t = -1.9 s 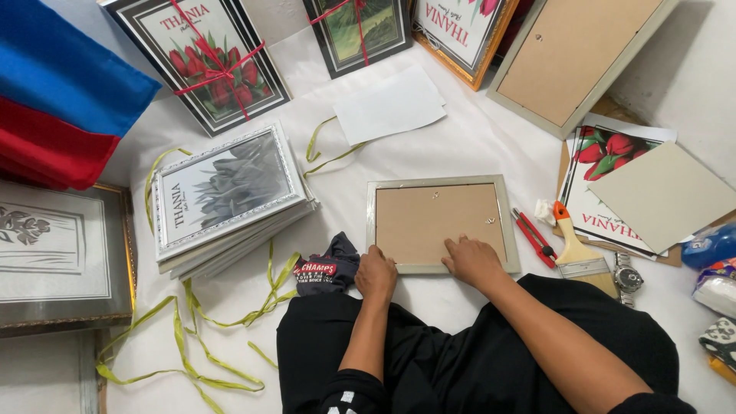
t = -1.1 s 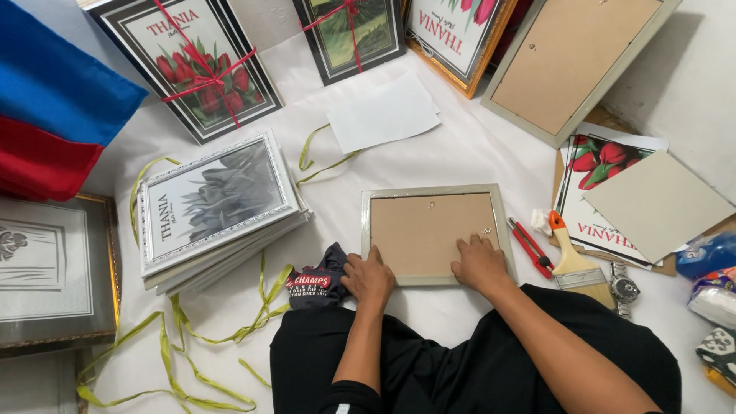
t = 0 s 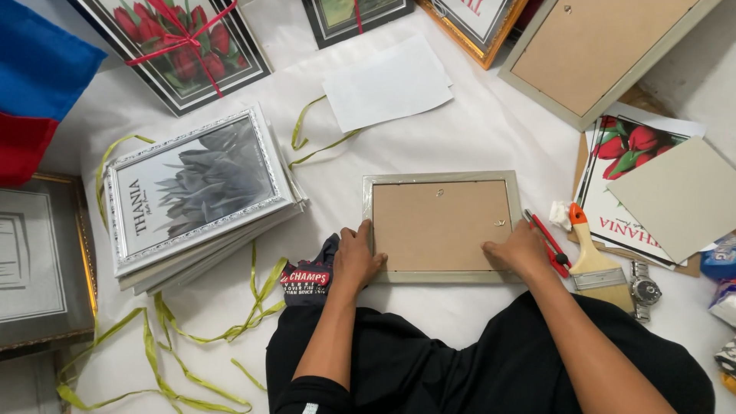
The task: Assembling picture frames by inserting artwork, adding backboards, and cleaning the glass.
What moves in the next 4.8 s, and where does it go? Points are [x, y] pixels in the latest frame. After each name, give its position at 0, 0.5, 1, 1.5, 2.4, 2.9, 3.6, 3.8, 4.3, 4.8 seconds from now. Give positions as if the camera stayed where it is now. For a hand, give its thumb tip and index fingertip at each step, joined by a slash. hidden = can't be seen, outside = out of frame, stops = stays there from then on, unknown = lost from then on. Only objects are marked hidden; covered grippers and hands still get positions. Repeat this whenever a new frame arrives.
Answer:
left hand: [384, 256]/[366, 223] [388, 259]/[369, 228] [392, 259]/[374, 230] [393, 268]/[364, 227] [396, 272]/[368, 227] [394, 273]/[368, 228] [395, 242]/[368, 215] [387, 227]/[365, 205] [386, 217]/[362, 195] [361, 203]/[339, 197]
right hand: [487, 247]/[517, 231] [485, 248]/[509, 227] [487, 245]/[509, 224] [498, 260]/[520, 226] [489, 270]/[516, 240] [487, 272]/[515, 242] [466, 233]/[483, 199] [460, 235]/[476, 189] [355, 305]/[355, 283] outside/[347, 410]

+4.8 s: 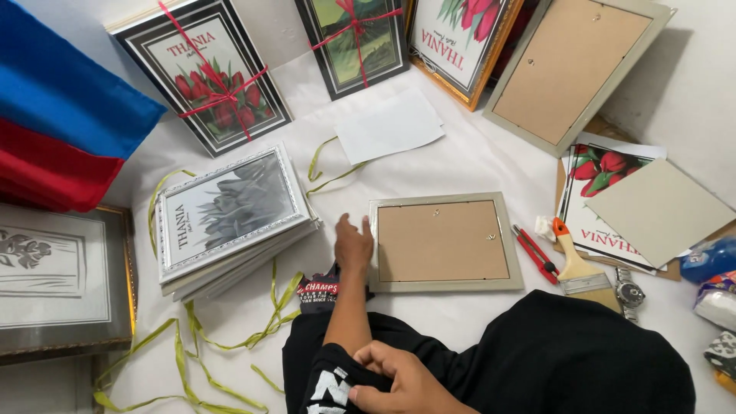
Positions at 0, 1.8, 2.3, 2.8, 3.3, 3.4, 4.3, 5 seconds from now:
paintbrush with orange-tipped handle: [577, 268] [577, 268] [577, 268] [577, 268] [577, 268] [577, 268] [588, 263] [408, 255]
left hand: [364, 218]/[345, 215] [367, 161]/[366, 166] [612, 384]/[537, 306] [588, 388]/outside [597, 402]/[603, 366] [588, 403]/[598, 367] [376, 262]/[359, 257] [377, 263]/[361, 262]

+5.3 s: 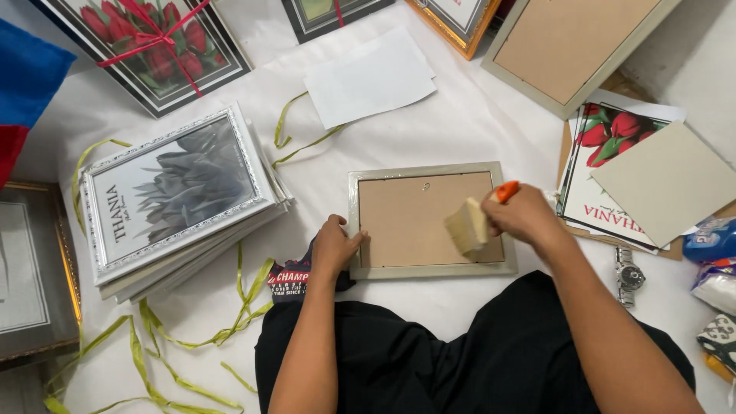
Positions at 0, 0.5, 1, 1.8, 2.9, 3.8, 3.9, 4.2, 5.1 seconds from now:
paintbrush with orange-tipped handle: [477, 219] [434, 232] [406, 252] [479, 172] [412, 246] [376, 266] [390, 285] [424, 166] [486, 161]
left hand: [364, 234]/[343, 227] [380, 239]/[340, 205] [379, 242]/[349, 210] [371, 235]/[352, 209] stops
right hand: [484, 208]/[487, 217] [440, 227]/[436, 217] [425, 241]/[420, 234] [500, 154]/[504, 163] [423, 248]/[426, 243] [408, 272]/[404, 265] [425, 289]/[419, 283] [449, 176]/[438, 166] [499, 165]/[491, 155]

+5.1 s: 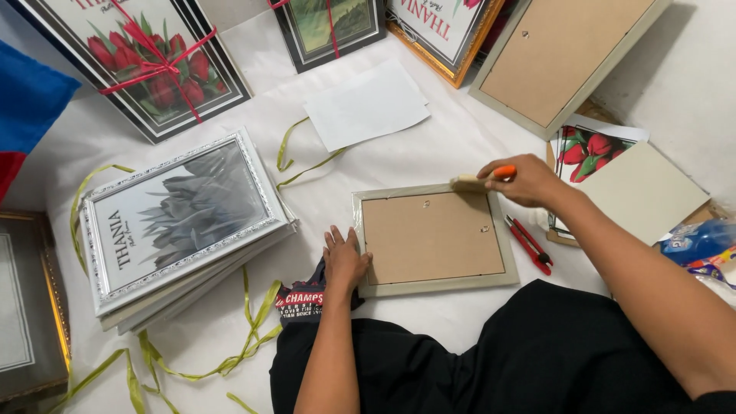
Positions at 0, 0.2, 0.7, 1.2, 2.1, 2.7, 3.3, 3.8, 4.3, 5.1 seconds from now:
paintbrush with orange-tipped handle: [477, 181] [470, 242] [401, 248] [495, 223] [488, 190] [553, 182] [576, 177] stops
left hand: [369, 255]/[350, 230] [369, 255]/[350, 230] [370, 256]/[351, 231] [368, 254]/[350, 229] [368, 253]/[350, 228] [370, 255]/[351, 230] [364, 245]/[346, 240] [365, 242]/[348, 242] [364, 237]/[352, 239] [360, 237]/[343, 231]
right hand: [486, 185]/[478, 177] [489, 254]/[481, 245] [413, 258]/[406, 253] [513, 216]/[519, 223] [498, 188]/[504, 189] [530, 228]/[526, 196] [490, 232]/[502, 227] [486, 227]/[498, 227] [496, 214]/[505, 215] [490, 220]/[499, 213]

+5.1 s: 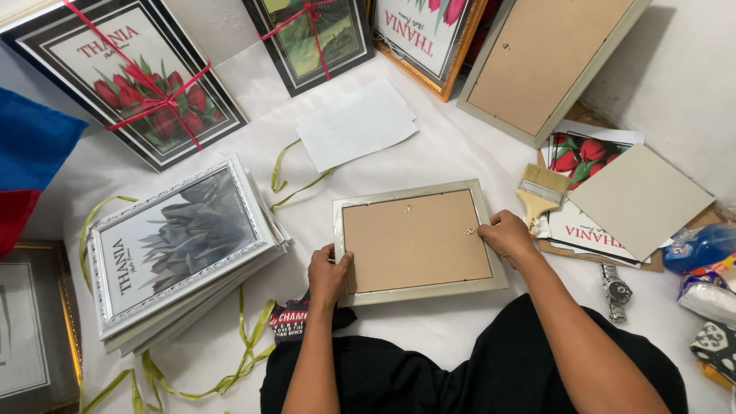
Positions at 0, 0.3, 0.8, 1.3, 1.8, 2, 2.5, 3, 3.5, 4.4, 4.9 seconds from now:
silver picture frame with red tulip print: [415, 243] [419, 238] [457, 228] [462, 233] [462, 224] [460, 231] [468, 232] [448, 220] [415, 213] [375, 236] [404, 248]
left hand: [350, 255]/[336, 249] [353, 256]/[342, 250] [383, 264]/[370, 254] [392, 267]/[375, 257] [503, 281]/[475, 244] outside/[701, 310] outside/[732, 374] [529, 199]/[461, 207] [431, 218]/[407, 230] [303, 254]/[315, 246] [343, 246]/[347, 257]
right hand: [480, 233]/[491, 225] [483, 225]/[494, 220] [519, 220]/[520, 192] [516, 221]/[523, 199] [519, 220]/[526, 199] [531, 219]/[534, 207] [529, 220]/[529, 196] [515, 203]/[487, 190] [447, 246]/[439, 233] [456, 203]/[450, 222] [460, 220]/[469, 235]

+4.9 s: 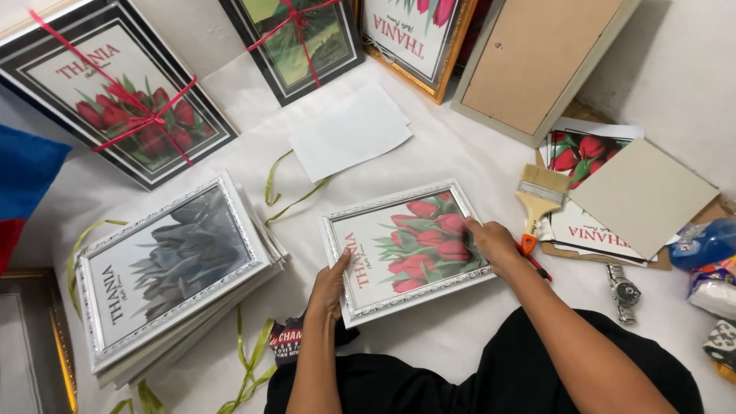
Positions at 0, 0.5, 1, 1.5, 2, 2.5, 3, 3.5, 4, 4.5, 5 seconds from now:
silver picture frame with red tulip print: [408, 251] [411, 252] [413, 251] [412, 252] [415, 252] [424, 245] [415, 247] [422, 244] [420, 246] [425, 243] [417, 245]
dark cloth with CHAMPS print: [292, 337] [292, 337] [292, 337] [307, 347] [428, 359] [442, 305] [491, 255] [390, 306] [422, 273] [361, 210] [453, 198]
left hand: [346, 253]/[351, 263] [350, 253]/[354, 260] [351, 261]/[360, 262] [355, 260]/[364, 260] [360, 259]/[370, 260] [371, 250]/[373, 252] [368, 250]/[371, 255] [348, 247]/[372, 261] [342, 241]/[372, 255] [343, 241]/[374, 253] [372, 252]/[374, 258]
right hand: [465, 219]/[475, 234] [469, 215]/[481, 236] [488, 210]/[506, 219] [371, 369]/[363, 348] [448, 360]/[449, 353] [441, 295]/[448, 286] [464, 260]/[479, 247] [379, 322]/[380, 298] [404, 290]/[411, 268] [339, 233]/[340, 213] [442, 203]/[448, 190]

